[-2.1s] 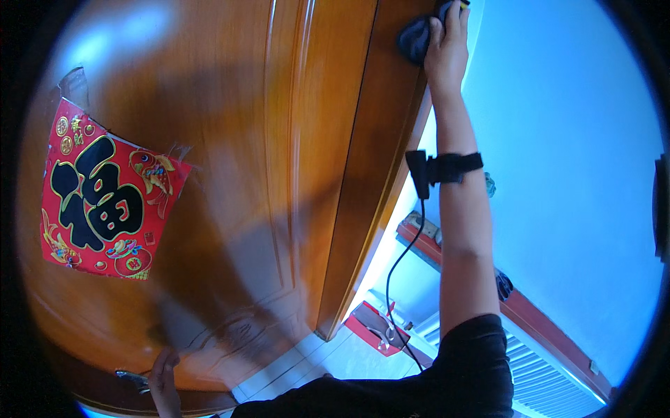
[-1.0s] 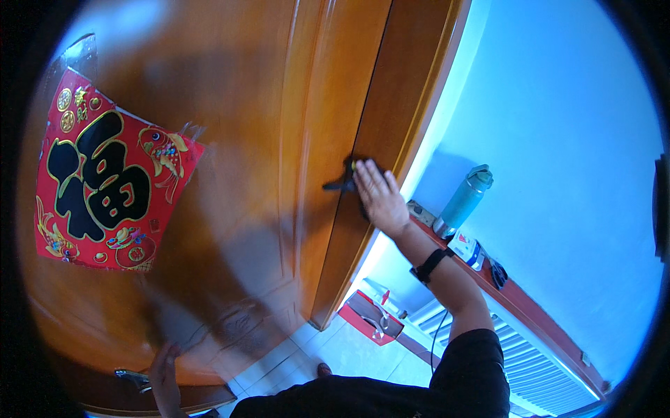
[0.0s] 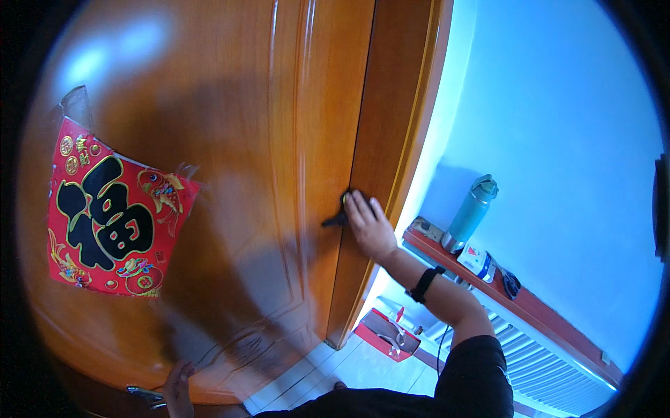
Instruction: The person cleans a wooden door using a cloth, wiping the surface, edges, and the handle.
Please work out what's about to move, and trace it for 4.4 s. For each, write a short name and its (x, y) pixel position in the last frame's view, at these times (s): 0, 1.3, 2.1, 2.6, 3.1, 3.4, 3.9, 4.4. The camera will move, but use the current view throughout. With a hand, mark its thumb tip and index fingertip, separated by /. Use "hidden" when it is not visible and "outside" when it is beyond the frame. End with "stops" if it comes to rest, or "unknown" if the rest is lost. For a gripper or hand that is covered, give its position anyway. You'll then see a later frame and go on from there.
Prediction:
dark gray and yellow cleaning cloth: (347, 207) (321, 226) (313, 161) (301, 91) (317, 202) (308, 234) (263, 22) (289, 257)
left hand: (180, 374)/(180, 363) (178, 366)/(175, 354) (168, 372)/(165, 360) (156, 386)/(157, 370) (156, 389)/(158, 373) (156, 393)/(156, 379) (144, 414)/(143, 399) (148, 405)/(147, 394)
right hand: (358, 226)/(347, 204) (317, 228)/(321, 225) (304, 166)/(323, 132) (296, 87)/(313, 52) (312, 205)/(328, 182) (302, 233)/(317, 218) (251, 15)/outside (281, 260)/(296, 243)

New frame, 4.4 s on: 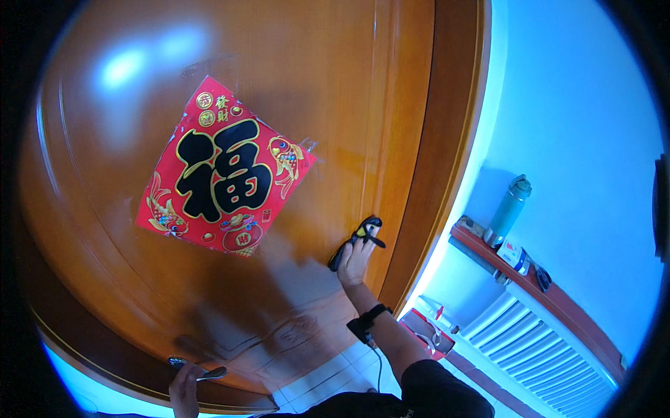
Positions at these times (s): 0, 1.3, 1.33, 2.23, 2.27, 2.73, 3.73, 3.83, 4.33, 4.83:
dark gray and yellow cleaning cloth: (354, 241) (317, 65) (308, 54) (226, 4) (208, 10) outside outside outside (84, 161) (73, 78)
left hand: (192, 376)/(192, 366) (209, 383)/(206, 373) (209, 382)/(206, 373) (183, 391)/(180, 378) (183, 389)/(181, 376) (176, 399)/(175, 384) (168, 406)/(168, 392) (169, 406)/(168, 392) (172, 406)/(172, 393) (175, 408)/(174, 398)
right hand: (347, 243)/(361, 230) (308, 71)/(319, 30) (296, 61)/(308, 20) outside (202, 4)/outside outside unknown

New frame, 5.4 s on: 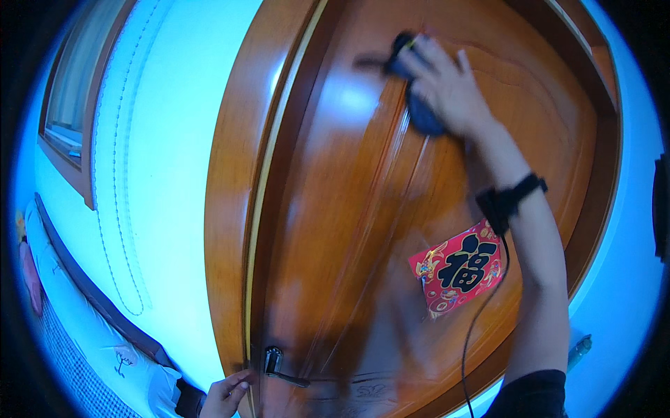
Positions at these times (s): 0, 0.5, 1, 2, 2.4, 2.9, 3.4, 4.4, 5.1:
dark gray and yellow cleaning cloth: (417, 86) (336, 215) (388, 39) (364, 153) (320, 265) (482, 188) (393, 236) (488, 221) (492, 257)
left hand: (243, 385)/(247, 373) (236, 390)/(240, 379) (224, 395)/(231, 385) (237, 399)/(240, 388) (252, 396)/(257, 387) (271, 393)/(276, 383) (281, 389)/(285, 378) (312, 399)/(317, 389) outside/(364, 407)
right hand: (412, 91)/(399, 61) (337, 231)/(310, 208) (386, 33)/(386, 8) (363, 153)/(350, 128) (331, 266)/(312, 248) (474, 189)/(491, 162) (386, 247)/(394, 212) (482, 223)/(495, 198) (489, 262)/(498, 239)

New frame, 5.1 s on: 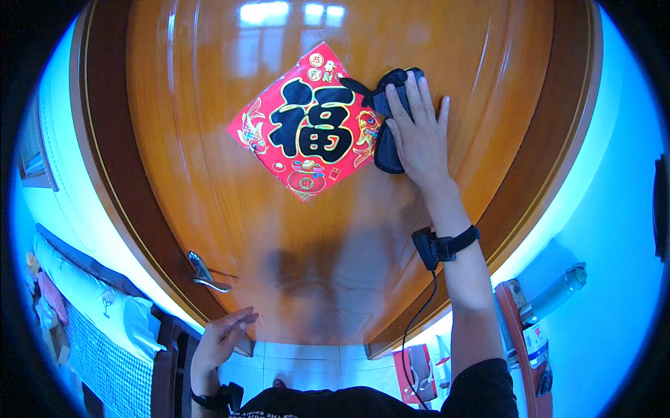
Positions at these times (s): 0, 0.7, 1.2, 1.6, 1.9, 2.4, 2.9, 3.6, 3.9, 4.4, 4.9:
dark gray and yellow cleaning cloth: (394, 118) (380, 187) (294, 249) (283, 287) (222, 237) (235, 180) (268, 225) (219, 158) (281, 238) (198, 187) (189, 217)
left hand: (244, 325)/(251, 310) (268, 313)/(276, 302) (265, 294)/(272, 281) (273, 283)/(273, 277) (215, 248)/(214, 219) (270, 194)/(254, 162) (267, 235)/(286, 225) (244, 176)/(244, 148) (281, 254)/(298, 240) (224, 195)/(209, 170) (210, 223)/(196, 200)
right hand: (393, 127)/(395, 92) (368, 197)/(365, 175) (304, 266)/(287, 253) (316, 308)/(307, 284) (389, 309)/(388, 296) (449, 338)/(453, 324) (440, 323)/(443, 309) (435, 325)/(438, 311) (428, 322)/(431, 311) (438, 329)/(440, 320) (418, 319)/(419, 312)

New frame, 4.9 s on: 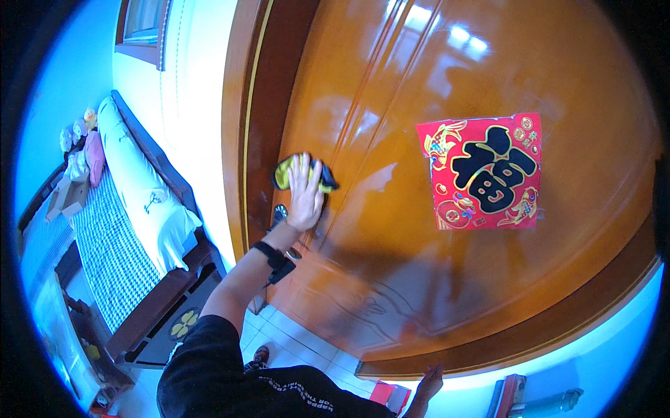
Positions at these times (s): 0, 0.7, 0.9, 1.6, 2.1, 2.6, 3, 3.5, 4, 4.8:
dark gray and yellow cleaning cloth: (304, 175) (284, 185) (283, 204) (261, 174) outside (288, 32) (332, 5) outside (347, 51) outside
left hand: (320, 191)/(321, 163) (297, 197)/(296, 170) (291, 214)/(291, 188) (252, 193)/(261, 181) outside (273, 59)/(289, 42) (323, 17)/outside outside (344, 65)/(360, 30) outside
right hand: (434, 369)/(437, 363) (425, 365)/(430, 359) (425, 371)/(430, 364) (414, 367)/(414, 365) (416, 373)/(425, 370) (418, 361)/(421, 354) (436, 370)/(443, 367) (442, 378)/(449, 374) (437, 362)/(443, 357) (428, 349)/(437, 344)

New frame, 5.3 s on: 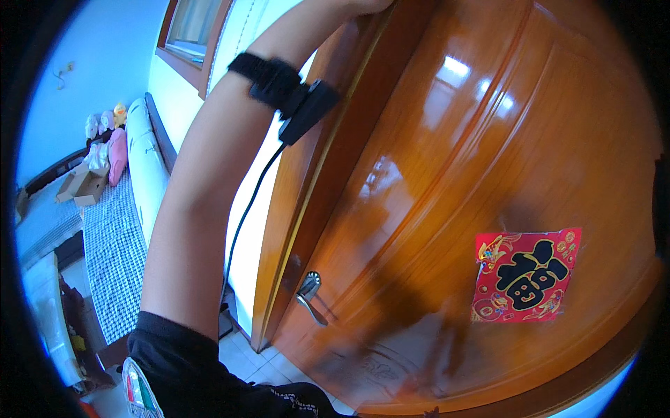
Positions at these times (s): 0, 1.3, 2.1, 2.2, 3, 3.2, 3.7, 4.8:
dark gray and yellow cleaning cloth: hidden (302, 160) (281, 261) (283, 262) (300, 188) (287, 232) (335, 142) (425, 94)
left hand: outside (318, 174)/(309, 135) (284, 273)/(283, 248) (283, 276)/(283, 251) (303, 208)/(303, 168) (287, 247)/(288, 217) (355, 171)/(384, 138) (450, 116)/(458, 82)
right hand: (427, 416)/(434, 412) outside/(419, 417) (409, 415)/(416, 405) (410, 416)/(416, 406) outside/(416, 417) outside/(415, 416) outside outside

